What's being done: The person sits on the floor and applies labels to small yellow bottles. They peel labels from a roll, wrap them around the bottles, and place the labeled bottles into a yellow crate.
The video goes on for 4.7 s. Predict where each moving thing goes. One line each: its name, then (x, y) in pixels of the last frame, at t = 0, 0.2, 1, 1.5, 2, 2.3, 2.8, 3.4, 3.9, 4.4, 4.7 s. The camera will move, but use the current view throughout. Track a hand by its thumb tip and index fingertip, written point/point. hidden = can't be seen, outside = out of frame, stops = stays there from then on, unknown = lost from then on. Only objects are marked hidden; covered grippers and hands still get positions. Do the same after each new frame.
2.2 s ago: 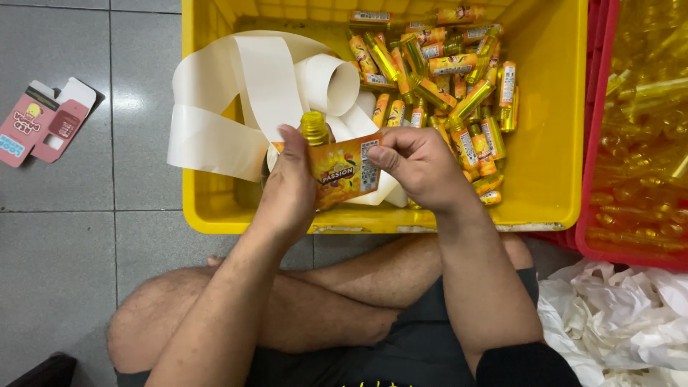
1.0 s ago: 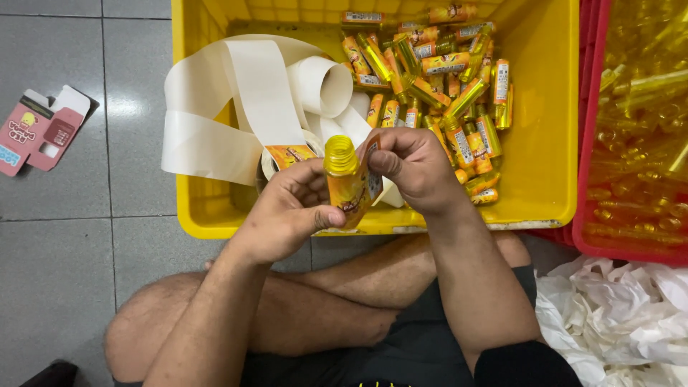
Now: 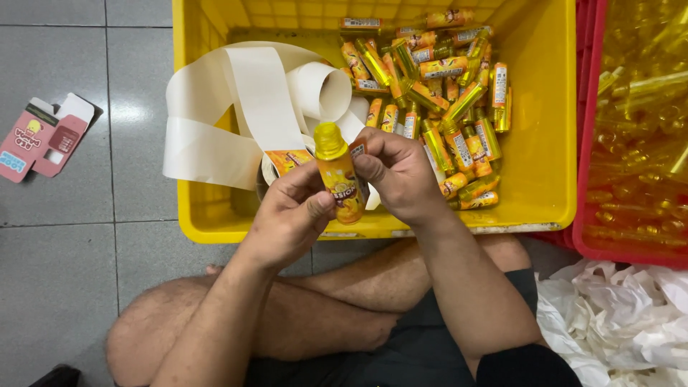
small yellow bottle: (339, 174) (337, 169) (300, 172) (408, 79) (412, 105) stops
orange Passion label: (343, 187) (342, 182) (311, 181) hidden hidden hidden hidden hidden hidden hidden hidden
label roll with white backing strip: (288, 166) (288, 166) (288, 166) (290, 188) (285, 183) (294, 196) (292, 184) (306, 193) (295, 178) (290, 181) (298, 172)
orange Passion label: hidden hidden hidden (296, 169) (295, 161) (312, 180) (317, 175) (316, 175) (315, 173) (352, 144) (407, 141)
left hand: (334, 194)/(346, 157) (325, 190)/(337, 157) (307, 174)/(297, 165) (291, 176)/(246, 154) (311, 187)/(312, 186) (297, 199)/(310, 177) (298, 203)/(315, 182) (293, 204)/(304, 173) (296, 196)/(302, 160) (288, 196)/(288, 163) (269, 156)/(246, 132)
right hand: (356, 155)/(358, 174) (351, 157)/(354, 172) (328, 188)/(331, 164) (392, 101)/(448, 69) (306, 179)/(301, 162) (314, 178)/(304, 172) (315, 193)/(307, 170) (323, 188)/(320, 153) (316, 182)/(310, 162) (366, 134)/(358, 143) (380, 135)/(400, 108)

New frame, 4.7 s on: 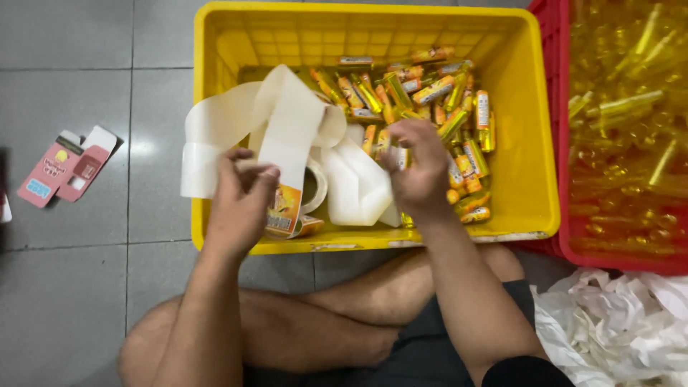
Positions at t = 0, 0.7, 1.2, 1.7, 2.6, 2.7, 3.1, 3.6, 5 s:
label roll with white backing strip: (301, 191) (288, 200) stops
orange Passion label: (396, 157) (608, 184) (678, 174) outside (336, 211) (333, 211) (343, 209) (349, 215) (337, 221)
small yellow bottle: hidden hidden hidden (671, 148) (259, 179) (254, 182) (273, 199) (298, 207) (295, 204)
orange Passion label: (282, 210) (260, 217) stops
left hand: (275, 172)/(255, 153) (599, 182)/(590, 142) (643, 189)/(655, 171) (651, 173)/(648, 119) (250, 197)/(254, 166) (244, 195)/(239, 156) (262, 196)/(269, 167) (283, 202)/(304, 170) (270, 196)/(305, 176)
right hand: (371, 151)/(388, 128) (622, 192)/(607, 197) (660, 181)/outside (638, 171)/outside (334, 211)/(348, 211) (322, 214)/(330, 201) (343, 206)/(345, 199) (351, 199)/(350, 198) (340, 205)/(344, 209)

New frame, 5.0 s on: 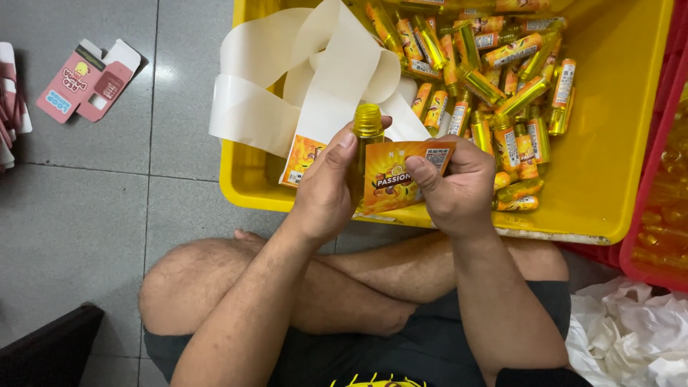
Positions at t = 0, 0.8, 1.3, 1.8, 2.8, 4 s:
orange Passion label: (403, 176) (401, 178) (400, 179) (398, 180) (396, 185) (463, 159)
small yellow bottle: (367, 151) (370, 155) (372, 158) (371, 161) (365, 168) (318, 119)
left hand: (341, 136)/(383, 118) (345, 141)/(386, 123) (346, 146)/(385, 127) (348, 150)/(391, 126) (359, 158)/(389, 157) (336, 152)/(310, 95)
right hand: (415, 159)/(416, 165) (411, 163)/(415, 168) (410, 162)/(415, 169) (416, 163)/(408, 165) (429, 148)/(427, 174) (491, 160)/(532, 149)

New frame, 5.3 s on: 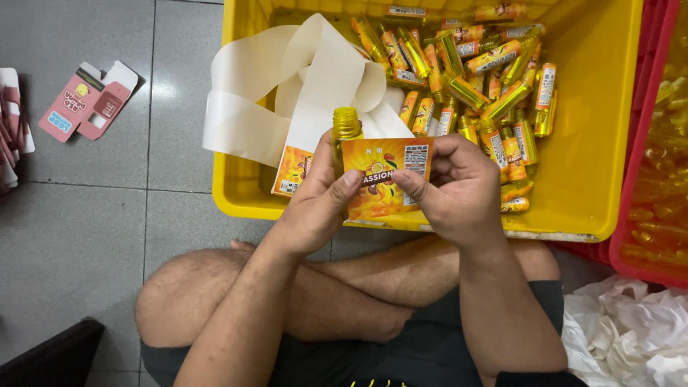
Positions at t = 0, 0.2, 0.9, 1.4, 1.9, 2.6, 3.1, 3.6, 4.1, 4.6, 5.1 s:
orange Passion label: (387, 177) (392, 180) (386, 184) (383, 183) (380, 186) (389, 193) (387, 194) (392, 191) (397, 208) (394, 213) (392, 198)
small yellow bottle: (347, 156) (348, 158) (347, 160) (351, 164) (353, 170) (363, 181) (361, 187) (368, 183) (388, 198) (390, 202) (390, 187)
left hand: (349, 171)/(351, 118) (338, 157)/(353, 119) (322, 160)/(359, 129) (339, 173)/(361, 131) (351, 194)/(364, 150) (374, 211)/(382, 157) (368, 196)/(379, 167) (383, 225)/(385, 158) (387, 246)/(391, 184) (389, 242)/(392, 196) (382, 210)/(389, 180)
right hand: (399, 175)/(415, 159) (409, 181)/(423, 160) (398, 186)/(414, 163) (396, 183)/(412, 162) (395, 190)/(409, 166) (431, 165)/(423, 184) (422, 169)/(421, 189) (431, 162)/(430, 169) (425, 166)/(432, 181) (413, 170)/(419, 187) (409, 157)/(408, 177)

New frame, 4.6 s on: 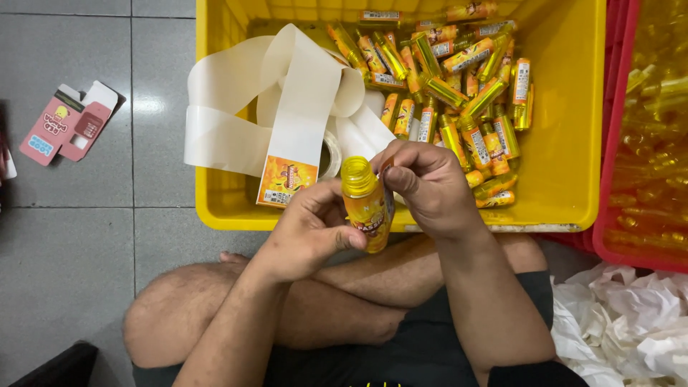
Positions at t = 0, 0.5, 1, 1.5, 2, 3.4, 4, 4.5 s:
label roll with white backing strip: (317, 158) (317, 158) (317, 158) (317, 158) (317, 158) (310, 155) (310, 170) (319, 158)
orange Passion label: (371, 215) (367, 201) (344, 188) (307, 179) hidden hidden hidden hidden
small yellow bottle: (365, 204) (359, 190) (339, 181) (305, 164) (417, 80) (422, 92) stops
orange Passion label: (287, 182) (287, 182) (287, 182) (286, 183) (285, 184) (319, 164) (429, 96) (327, 169)
left hand: (367, 244)/(368, 198) (358, 213)/(364, 183) (364, 209)/(360, 167) (316, 162)/(305, 151) (277, 196)/(243, 157) (321, 194)/(340, 182) (259, 180)/(246, 145) (321, 172)/(290, 129)
right hand: (386, 171)/(394, 187) (381, 159)/(382, 179) (342, 183)/(353, 165) (331, 200)/(332, 166) (384, 132)/(417, 97) (335, 178)/(333, 162) (472, 105)/(460, 104) (384, 231)/(392, 139)

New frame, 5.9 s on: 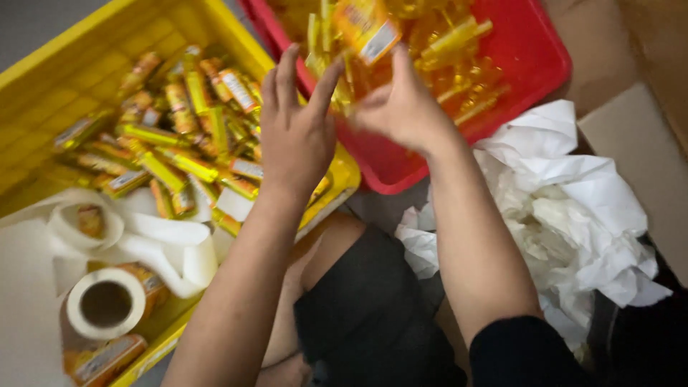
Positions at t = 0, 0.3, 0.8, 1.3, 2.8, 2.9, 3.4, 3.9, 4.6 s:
orange Passion label: (365, 27) (209, 167) (122, 343) (148, 352) (104, 383) (102, 386) outside (93, 379) (90, 362)
small yellow bottle: (339, 91) (137, 255) outside outside outside outside outside outside outside
left hand: (323, 113)/(337, 61) (174, 262)/(153, 248) outside/(2, 363) outside/(16, 358) outside/(34, 359) outside/(34, 361) outside/(28, 371) outside/(20, 366) outside/(43, 359)
right hand: (362, 115)/(392, 46) (248, 183)/(245, 171) (121, 341)/(125, 325) (142, 330)/(151, 327) (130, 348)/(139, 340) (130, 349)/(139, 341) (126, 334)/(136, 338) (123, 322)/(140, 337) (105, 317)/(125, 331)

